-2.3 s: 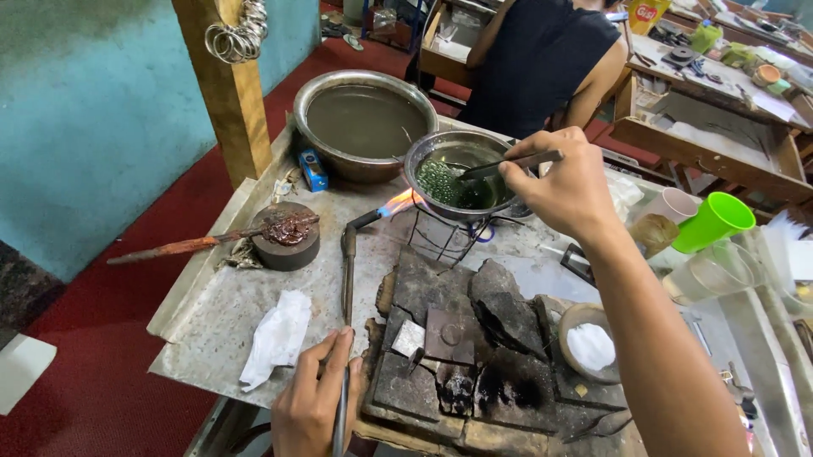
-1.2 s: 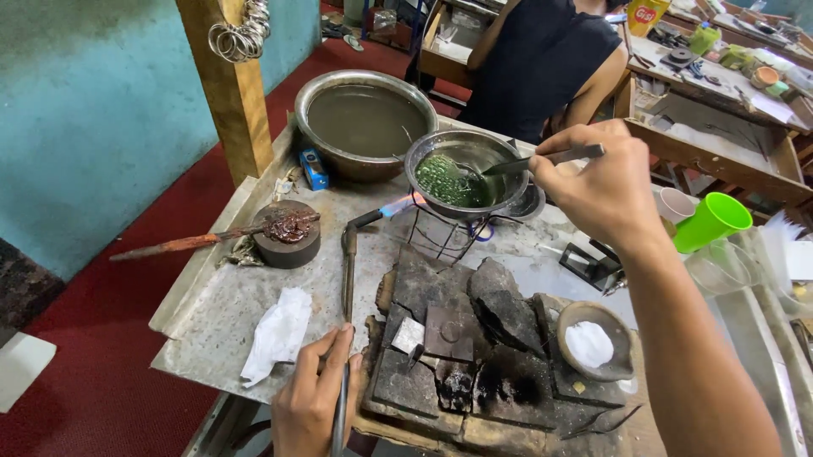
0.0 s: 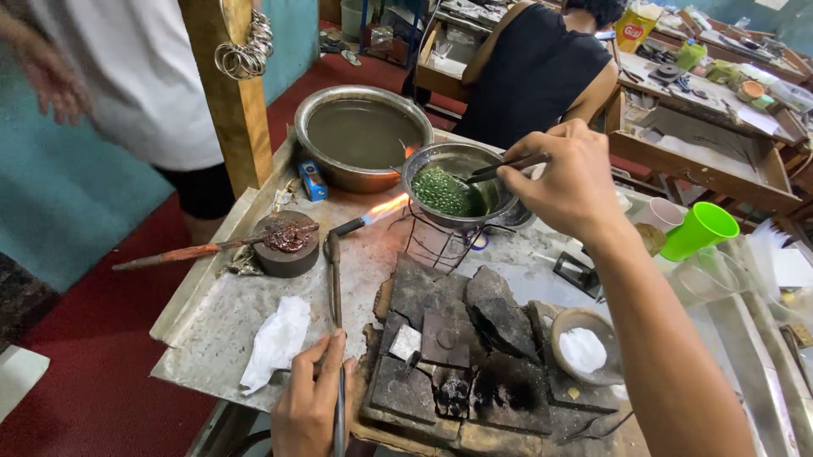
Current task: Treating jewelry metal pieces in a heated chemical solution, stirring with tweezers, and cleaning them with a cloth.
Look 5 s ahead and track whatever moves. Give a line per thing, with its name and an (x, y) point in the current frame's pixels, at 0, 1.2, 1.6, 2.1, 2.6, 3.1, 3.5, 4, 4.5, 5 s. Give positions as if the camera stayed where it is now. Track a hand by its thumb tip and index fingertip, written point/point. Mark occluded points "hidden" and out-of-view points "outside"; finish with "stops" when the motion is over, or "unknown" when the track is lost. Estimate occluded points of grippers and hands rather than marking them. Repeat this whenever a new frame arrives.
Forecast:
long steel tweezers: (506, 168) (544, 160) (552, 185) (520, 182) (508, 174) (510, 183) (510, 173) (524, 169) (524, 177) (502, 173)
small metal ring: hidden (453, 164) (509, 159) hidden hidden hidden hidden hidden hidden hidden
right hand: (502, 171)/(506, 161) (552, 162)/(557, 154) (532, 193)/(535, 180) (516, 181)/(527, 181) (505, 175)/(506, 171) (508, 180)/(517, 180) (508, 172)/(511, 170) (523, 172)/(527, 163) (511, 183)/(521, 172) (489, 169)/(502, 167)

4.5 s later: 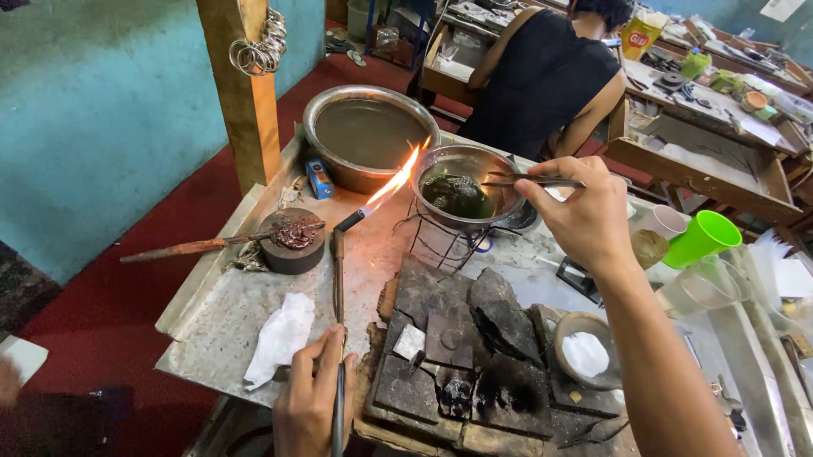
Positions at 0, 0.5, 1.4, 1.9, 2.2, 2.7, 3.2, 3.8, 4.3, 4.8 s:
long steel tweezers: (533, 180) (511, 175) (566, 166) (497, 223) (520, 215) (576, 197) (571, 199) (357, 115) (360, 115) (516, 189)
right hand: (520, 185)/(530, 176) (498, 171)/(511, 169) (571, 159)/(571, 163) (506, 259)/(496, 260) (531, 243)/(536, 240) (590, 196)/(589, 191) (574, 196)/(576, 190) (354, 123)/(368, 123) (353, 117)/(369, 111) (505, 189)/(506, 193)

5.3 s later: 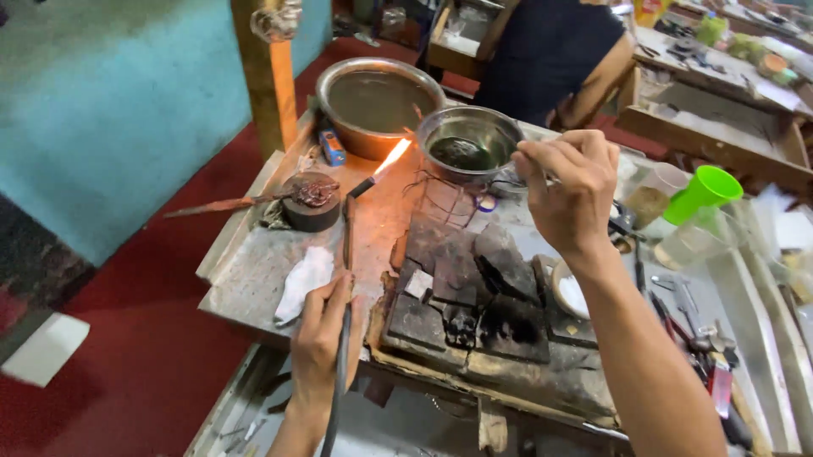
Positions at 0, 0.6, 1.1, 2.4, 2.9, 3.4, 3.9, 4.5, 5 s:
gas torch with hose: (349, 248) (344, 240) (246, 151) (257, 88) (272, 118) stops
long steel tweezers: (527, 163) (565, 338) (584, 371) (588, 369) (572, 363) (578, 368) (544, 359) (578, 381) (594, 372)
crumpled white tissue: (304, 282) (304, 282) (304, 282) (304, 282) (304, 282) (312, 282) (286, 272) (359, 338) (387, 347)
small metal ring: (470, 188) (475, 285) hidden hidden hidden hidden hidden (496, 314) (501, 339)
left hand: (357, 302)/(348, 272) (337, 309)/(329, 281) (234, 216)/(253, 222) (239, 146)/(261, 144) (326, 303)/(310, 277) (322, 291)/(312, 273) (279, 271)/(276, 268) (326, 341)/(328, 332) (359, 359)/(357, 348)
right hand: (523, 152)/(528, 150) (550, 333)/(557, 322) (566, 353)/(578, 346) (587, 370)/(594, 361) (574, 389)/(588, 359) (573, 380)/(586, 362) (514, 360)/(521, 348) (557, 371)/(560, 366) (583, 380)/(577, 366)

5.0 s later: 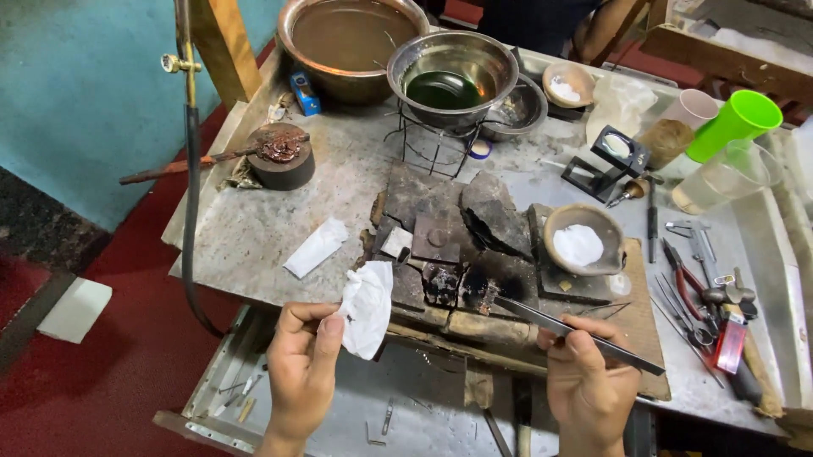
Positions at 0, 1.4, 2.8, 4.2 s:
long steel tweezers: (578, 335) (615, 393) (671, 314) (671, 314)
crumpled white tissue: (366, 308) (401, 324) (465, 384) (462, 388)
small metal ring: (489, 296) (403, 322) hidden hidden
left hand: (333, 322)/(333, 311) (406, 338)/(389, 305) (454, 397)/(452, 365) (453, 407)/(454, 379)
right hand: (577, 338)/(572, 323) (610, 434)/(631, 410) (471, 396)/(480, 359) (475, 389)/(472, 376)

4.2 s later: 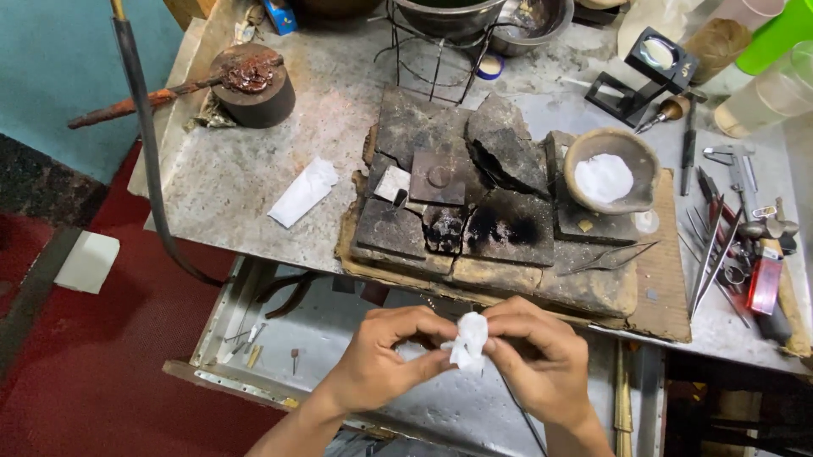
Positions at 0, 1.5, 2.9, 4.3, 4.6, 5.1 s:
crumpled white tissue: (469, 343) (471, 334) (462, 340) (463, 334) (467, 344) (451, 341)
small metal ring: hidden hidden (462, 351) (471, 331) (478, 344) (464, 341)
left hand: (459, 363)/(460, 334) (463, 342)/(456, 333) (449, 337)/(445, 326) (457, 345)/(454, 327) (471, 361)/(465, 341) (453, 343)/(449, 347)
right hand: (483, 343)/(480, 329) (467, 353)/(471, 342) (482, 346)/(492, 336) (484, 336)/(483, 331) (484, 338)/(484, 329) (477, 349)/(474, 332)

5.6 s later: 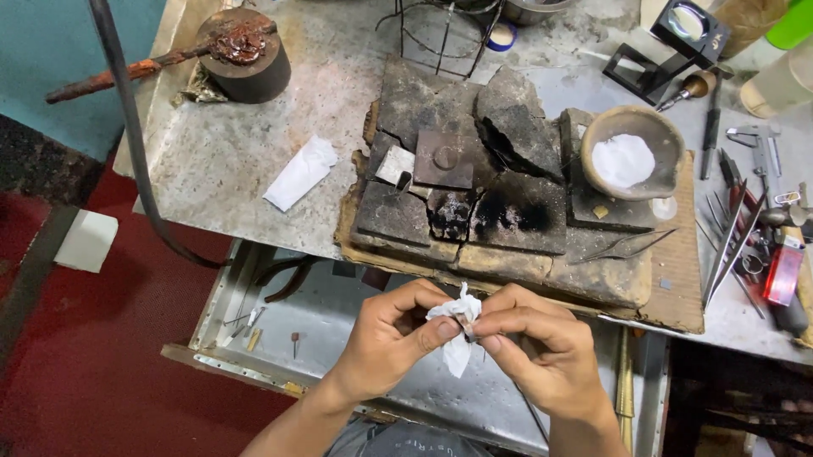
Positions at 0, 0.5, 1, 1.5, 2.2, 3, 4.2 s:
crumpled white tissue: (456, 324) (459, 317) (468, 323) (502, 336) (460, 324) (471, 337) (473, 320)
small metal ring: (466, 329) (465, 321) (461, 332) (466, 331) (472, 331) (486, 340) (487, 333)
left hand: (453, 324)/(456, 314) (461, 328)/(460, 300) (452, 326)/(465, 299) (472, 355)/(486, 331) (463, 334)/(455, 320) (466, 342)/(466, 320) (480, 340)/(467, 308)
right hand: (481, 335)/(473, 331) (472, 319)/(482, 313) (468, 328)/(484, 312) (491, 332)/(488, 331) (478, 350)/(496, 334) (493, 349)/(500, 336) (492, 340)/(505, 330)

